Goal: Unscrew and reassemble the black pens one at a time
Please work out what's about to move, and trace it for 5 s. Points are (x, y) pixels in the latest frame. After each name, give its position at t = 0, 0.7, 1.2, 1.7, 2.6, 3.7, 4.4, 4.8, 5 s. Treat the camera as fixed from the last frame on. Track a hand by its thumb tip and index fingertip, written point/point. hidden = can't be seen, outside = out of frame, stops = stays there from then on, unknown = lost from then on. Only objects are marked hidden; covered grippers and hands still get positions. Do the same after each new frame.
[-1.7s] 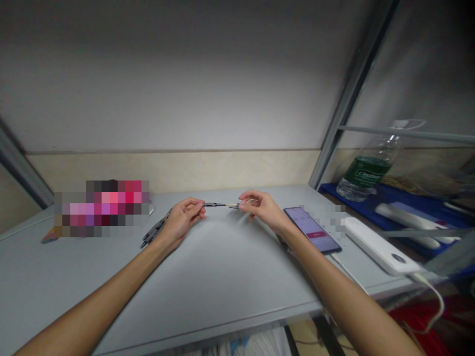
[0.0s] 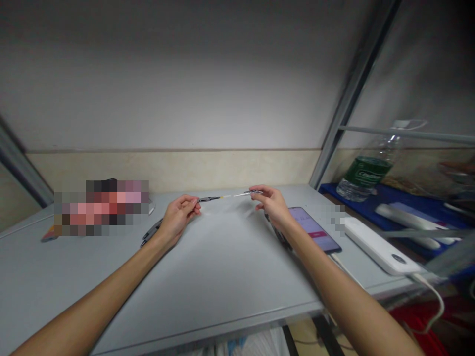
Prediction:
black retractable pen: (225, 196) (226, 197) (224, 203) (227, 207) (225, 207) (223, 205) (223, 207) stops
left hand: (200, 200)/(199, 201) (201, 201)/(200, 202) (205, 206)/(204, 209) (210, 211)/(207, 212) (205, 206)/(204, 207) stops
right hand: (252, 195)/(250, 190) (249, 196)/(247, 192) (240, 203)/(237, 200) (238, 204)/(238, 208) (240, 198)/(242, 217) (240, 204)/(236, 197) (239, 201)/(238, 215) (237, 209)/(237, 212) (236, 208)/(240, 218)

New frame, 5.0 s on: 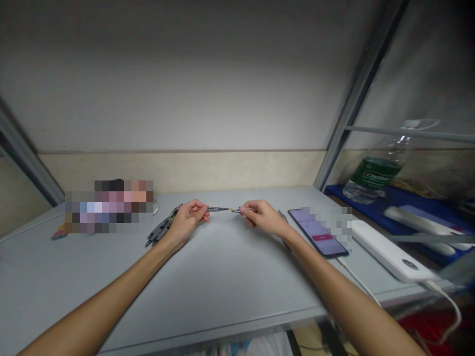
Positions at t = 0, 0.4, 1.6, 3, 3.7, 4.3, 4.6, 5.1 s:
black retractable pen: (228, 210) (233, 207) (234, 212) (257, 210) (266, 217) stops
left hand: (209, 208)/(207, 209) (216, 214)/(215, 216) (222, 222)/(219, 235) (227, 225)/(225, 224) (223, 225)/(222, 231) stops
right hand: (240, 209)/(244, 220) (246, 201)/(247, 212) (245, 198)/(248, 209) (265, 188)/(259, 192) (271, 186)/(275, 201) (272, 185)/(277, 200) (272, 184)/(275, 200) (269, 186)/(275, 200)

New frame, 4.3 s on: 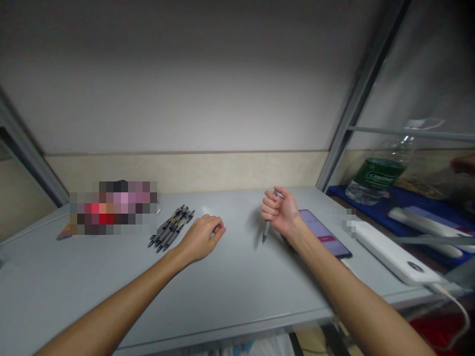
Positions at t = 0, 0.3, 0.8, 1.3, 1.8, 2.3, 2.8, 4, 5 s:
left hand: (225, 228)/(223, 233) (224, 229)/(223, 233) (224, 229)/(222, 234) (224, 229)/(222, 234) (224, 230)/(222, 234) (223, 230)/(221, 234) (222, 229)/(221, 234) (212, 222)/(211, 223) (197, 220)/(203, 218)
right hand: (274, 186)/(279, 201) (274, 184)/(277, 200) (271, 187)/(277, 201) (272, 187)/(278, 200) (261, 190)/(255, 195) (255, 214)/(258, 214) (270, 218)/(272, 214) (273, 217)/(268, 213) (255, 236)/(264, 236)

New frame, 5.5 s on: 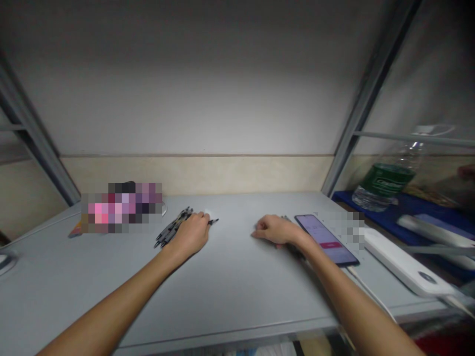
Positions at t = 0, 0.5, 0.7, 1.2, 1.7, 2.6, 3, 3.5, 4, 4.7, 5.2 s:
black retractable pen: (202, 226) (230, 232) (234, 221) (233, 217) (234, 216) (234, 211) (234, 210) (234, 210) (233, 209) (233, 205) (231, 199)
left hand: (210, 225)/(209, 227) (235, 234)/(239, 233) (227, 225)/(231, 225) (222, 218)/(220, 221) (222, 217)/(217, 231) (218, 210)/(216, 212) (215, 207)/(217, 207) (216, 209)/(215, 209) (215, 208)/(213, 210) (211, 204)/(209, 211) (205, 201)/(203, 205)
right hand: (254, 236)/(263, 240) (239, 230)/(246, 241) (246, 217)/(250, 230) (247, 215)/(251, 228) (245, 216)/(244, 219) (250, 206)/(248, 214) (249, 211)/(249, 206) (249, 214)/(249, 210) (248, 212)/(247, 210) (254, 207)/(251, 203) (259, 201)/(256, 196)

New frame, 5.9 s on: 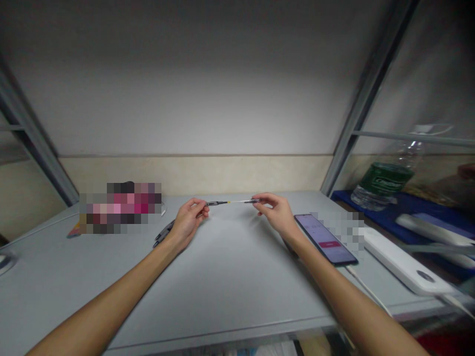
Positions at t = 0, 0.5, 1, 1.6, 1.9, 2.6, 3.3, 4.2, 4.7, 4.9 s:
black retractable pen: (230, 202) (232, 209) (233, 208) (232, 208) (233, 210) (232, 212) (233, 213) (240, 214) (240, 213) (245, 211)
left hand: (207, 204)/(205, 206) (216, 212)/(211, 212) (217, 211)/(211, 210) (214, 208)/(210, 210) (216, 210)/(212, 210) (214, 208)/(211, 212) (217, 211)/(212, 212) (215, 225)/(224, 225) (219, 226)/(222, 232) (227, 234)/(234, 236)
right hand: (255, 204)/(252, 200) (248, 209)/(246, 208) (247, 210)/(246, 204) (245, 213)/(243, 203) (248, 206)/(247, 217) (244, 214)/(242, 211) (247, 208)/(245, 212) (252, 210)/(259, 218) (252, 205)/(260, 217) (256, 198)/(258, 208)

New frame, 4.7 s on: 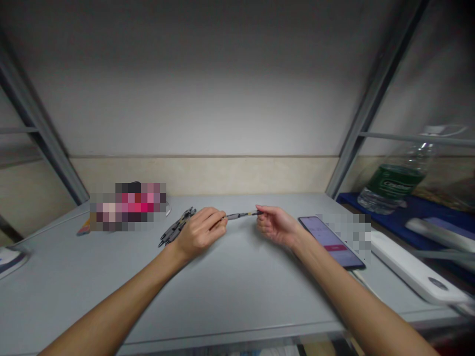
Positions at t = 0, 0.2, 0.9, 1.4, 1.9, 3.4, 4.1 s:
black retractable pen: (245, 214) (250, 213) (283, 207) (282, 218) (280, 224) (264, 218) hidden
left hand: (225, 227)/(227, 232) (232, 235)/(239, 237) (233, 236)/(227, 241) (229, 233)/(224, 238) (230, 233)/(225, 238) (207, 213)/(211, 212) (199, 220)/(198, 220)
right hand: (257, 206)/(265, 218) (261, 199)/(263, 209) (289, 186)/(282, 190) (287, 189)/(291, 205) (280, 193)/(287, 206) (255, 213)/(255, 214) (275, 220)/(271, 215)

